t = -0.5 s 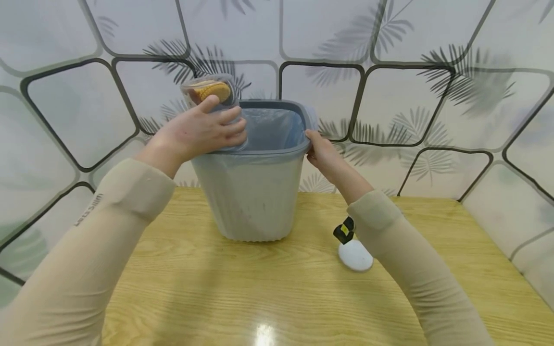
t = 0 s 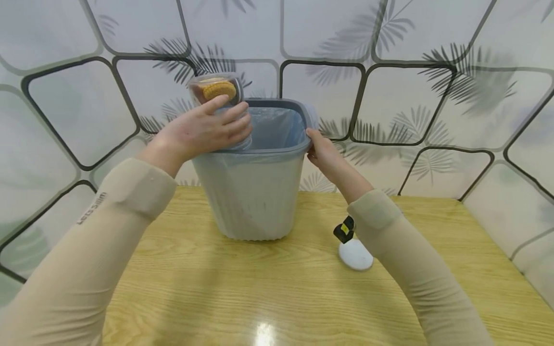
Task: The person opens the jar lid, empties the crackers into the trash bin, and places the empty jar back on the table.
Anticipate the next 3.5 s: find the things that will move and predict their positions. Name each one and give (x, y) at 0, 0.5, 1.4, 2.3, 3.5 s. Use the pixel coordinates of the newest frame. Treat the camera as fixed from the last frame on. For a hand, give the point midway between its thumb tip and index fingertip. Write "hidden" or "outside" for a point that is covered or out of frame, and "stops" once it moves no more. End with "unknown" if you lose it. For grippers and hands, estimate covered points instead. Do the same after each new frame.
clear plastic jar: (222, 110) (220, 106) (203, 87) (234, 200) (299, 242)
left hand: (235, 124) (231, 117) (218, 95) (235, 197) (299, 240)
right hand: (307, 132) (305, 133) (306, 132) (331, 167) (347, 215)

